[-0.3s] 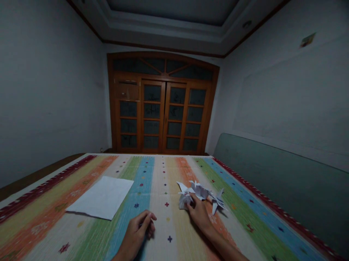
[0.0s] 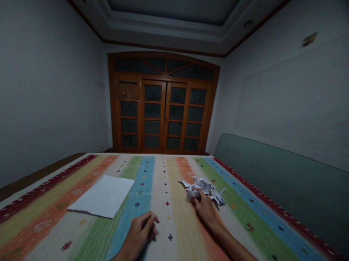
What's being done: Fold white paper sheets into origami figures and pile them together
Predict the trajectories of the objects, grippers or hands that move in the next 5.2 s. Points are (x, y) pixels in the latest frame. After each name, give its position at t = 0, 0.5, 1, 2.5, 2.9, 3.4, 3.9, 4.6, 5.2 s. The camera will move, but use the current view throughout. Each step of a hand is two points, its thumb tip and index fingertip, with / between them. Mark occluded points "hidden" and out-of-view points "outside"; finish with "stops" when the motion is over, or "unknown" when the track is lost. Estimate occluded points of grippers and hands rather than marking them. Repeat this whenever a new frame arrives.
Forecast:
white origami figure: (192, 194) (199, 192) (200, 192) (200, 196) stops
white paper sheet: (104, 195) (104, 195) (103, 195) (149, 218) (161, 221) (161, 224) (162, 225) (163, 227) (164, 227)
left hand: (157, 214)/(159, 225) (158, 214)/(160, 226) (132, 206)/(137, 201) (162, 260)/(166, 239) (152, 238)/(157, 216) (157, 239)/(162, 218) (153, 226)/(154, 204) (137, 229)/(150, 215) (142, 227)/(149, 223)
right hand: (195, 199)/(191, 190) (199, 197)/(198, 185) (204, 199)/(204, 184) (178, 224)/(173, 222) (168, 234)/(168, 211) (165, 237)/(160, 217) (173, 220)/(171, 203) (193, 224)/(177, 210) (190, 225)/(177, 218)

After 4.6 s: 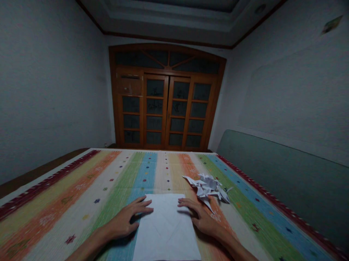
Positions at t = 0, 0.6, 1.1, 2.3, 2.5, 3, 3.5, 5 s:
white paper sheet: (166, 223) (167, 224) (167, 206) (164, 211) (164, 211) (164, 210) (167, 221) (168, 218)
left hand: (140, 223)/(153, 210) (145, 222)/(152, 218) (148, 212)/(147, 223) (155, 236)/(164, 211) (154, 231)/(162, 208) (148, 225)/(156, 213) (158, 220)/(158, 222) (159, 242)/(167, 216)
right hand: (196, 221)/(179, 207) (192, 221)/(180, 214) (184, 228)/(178, 206) (170, 240)/(165, 213) (170, 234)/(168, 207) (174, 229)/(174, 203) (174, 246)/(167, 217) (173, 256)/(163, 238)

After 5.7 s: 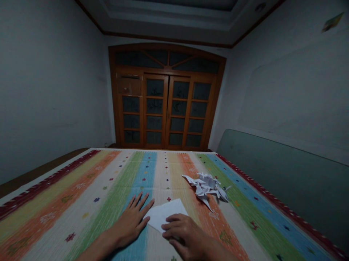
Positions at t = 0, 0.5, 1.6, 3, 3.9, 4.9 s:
white paper sheet: (165, 216) (166, 215) (165, 218) (161, 226) (163, 222) (159, 233)
left hand: (148, 217)/(155, 202) (158, 235)/(164, 228) (153, 211)/(156, 203) (156, 239)/(163, 210) (158, 231)/(165, 225) (146, 235)/(161, 225)
right hand: (171, 244)/(161, 241) (168, 236)/(166, 240) (176, 211)/(177, 194) (164, 259)/(161, 219) (173, 232)/(162, 224) (174, 238)/(160, 225)

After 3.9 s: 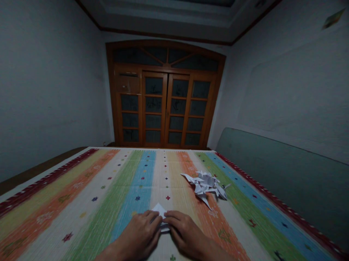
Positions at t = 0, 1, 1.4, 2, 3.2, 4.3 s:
white paper sheet: (161, 220) (158, 231) (155, 234) (157, 233) (162, 231) (163, 237)
left hand: (157, 229)/(163, 223) (145, 233)/(160, 223) (144, 251)/(157, 225) (145, 232)/(153, 227) (156, 221)/(163, 214) (155, 226)/(157, 226)
right hand: (172, 229)/(161, 222) (173, 236)/(159, 223) (170, 245)/(158, 229) (170, 228)/(165, 230) (171, 222)/(164, 208) (172, 230)/(166, 224)

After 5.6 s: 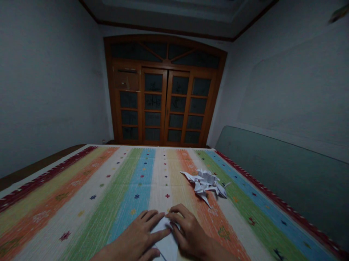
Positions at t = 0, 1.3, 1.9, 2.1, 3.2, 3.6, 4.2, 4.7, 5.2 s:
white paper sheet: (165, 239) (158, 222) (158, 219) (159, 217) (156, 219) (157, 225) (160, 224) (158, 225) (161, 232)
left hand: (159, 256)/(173, 230) (153, 242)/(159, 217) (147, 228)/(158, 222) (146, 223)/(156, 223) (149, 207)/(150, 203) (152, 221)/(156, 221) (157, 246)/(161, 228) (151, 238)/(163, 227) (153, 221)/(160, 218)
right hand: (173, 226)/(164, 218) (167, 239)/(163, 213) (167, 235)/(162, 225) (170, 237)/(161, 224) (169, 219)/(169, 224) (170, 233)/(169, 231) (174, 230)/(163, 218) (173, 231)/(163, 218) (173, 224)/(169, 225)

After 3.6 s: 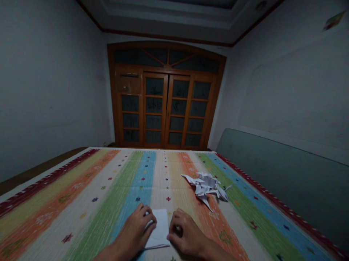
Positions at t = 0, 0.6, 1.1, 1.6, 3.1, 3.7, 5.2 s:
white paper sheet: (158, 229) (161, 228) (159, 228) (161, 236) (160, 229) (162, 232) (158, 222)
left hand: (153, 225)/(157, 225) (157, 250)/(162, 231) (152, 242)/(164, 231) (154, 225)/(161, 221) (152, 227)/(158, 201) (154, 228)/(157, 201) (155, 235)/(158, 227)
right hand: (171, 238)/(170, 235) (175, 234)/(164, 221) (173, 235)/(164, 222) (173, 228)/(169, 229) (171, 218)/(167, 204) (172, 232)/(166, 204) (172, 246)/(159, 227)

